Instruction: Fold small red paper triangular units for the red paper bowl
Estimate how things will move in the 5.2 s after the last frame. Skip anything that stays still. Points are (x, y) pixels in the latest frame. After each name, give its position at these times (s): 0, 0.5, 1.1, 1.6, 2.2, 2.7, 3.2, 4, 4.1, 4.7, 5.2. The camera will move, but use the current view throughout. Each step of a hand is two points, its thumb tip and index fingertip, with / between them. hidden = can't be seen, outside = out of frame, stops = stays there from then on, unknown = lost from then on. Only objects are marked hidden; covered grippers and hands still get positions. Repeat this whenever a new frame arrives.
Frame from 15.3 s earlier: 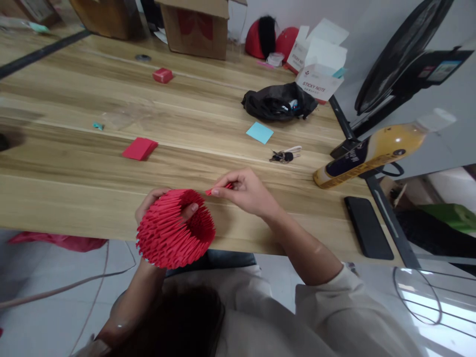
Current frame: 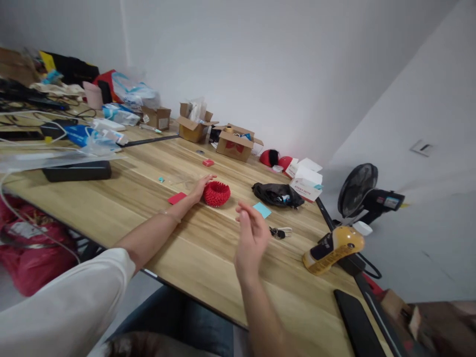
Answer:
left hand: (213, 177)/(217, 180) (213, 196)/(216, 188) (190, 161)/(201, 160) (182, 197)/(177, 190) (183, 205)/(179, 202) (190, 199)/(185, 195) (195, 200)/(192, 197) (222, 213)/(215, 214) (221, 215)/(213, 213) (224, 212)/(221, 215) (212, 214)/(216, 210)

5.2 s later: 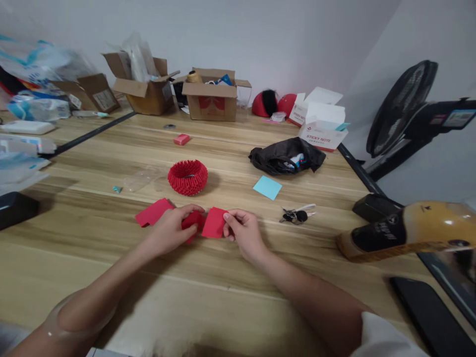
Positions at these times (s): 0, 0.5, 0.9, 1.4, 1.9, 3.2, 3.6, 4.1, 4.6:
small red paper sheet: (215, 223) (212, 225) (212, 226) (207, 226) (213, 228) (211, 232) (211, 235) (210, 231) (210, 229)
left hand: (197, 227)/(204, 214) (212, 224)/(210, 215) (198, 215)/(196, 206) (207, 224)/(206, 216) (213, 227)/(210, 220) (211, 225)/(212, 223) (213, 226)/(211, 229) (211, 223)/(208, 223) (209, 220)/(206, 220)
right hand: (223, 213)/(223, 221) (218, 217)/(216, 213) (221, 217)/(220, 219) (215, 225)/(211, 223) (211, 227)/(215, 229) (213, 223)/(216, 231) (214, 223)/(216, 229) (206, 233)/(212, 242) (204, 236)/(210, 245)

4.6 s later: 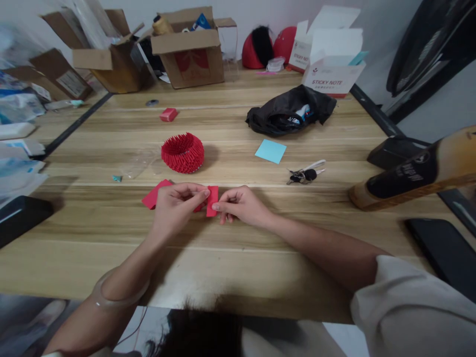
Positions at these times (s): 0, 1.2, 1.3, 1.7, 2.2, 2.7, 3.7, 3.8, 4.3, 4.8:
small red paper sheet: (213, 201) (218, 184) (224, 180) (229, 182) stops
small red paper sheet: (200, 198) (200, 198) (200, 198) (200, 195) (213, 198) (216, 202) (216, 204) stops
left hand: (211, 192)/(208, 193) (203, 187)/(196, 177) (202, 188)/(196, 184) (199, 203)/(194, 191) (213, 198)/(206, 191) (217, 197)/(211, 193) (216, 198)/(212, 192) (215, 197)/(212, 192) (217, 199)/(213, 194) (214, 197)/(210, 193)
right hand: (208, 208)/(216, 216) (224, 190)/(225, 191) (227, 186)/(232, 188) (221, 192)/(228, 198) (215, 199)/(210, 197) (213, 202)/(215, 203) (215, 195)/(218, 200) (216, 194)/(219, 200) (218, 193)/(219, 198) (214, 199)/(216, 198)

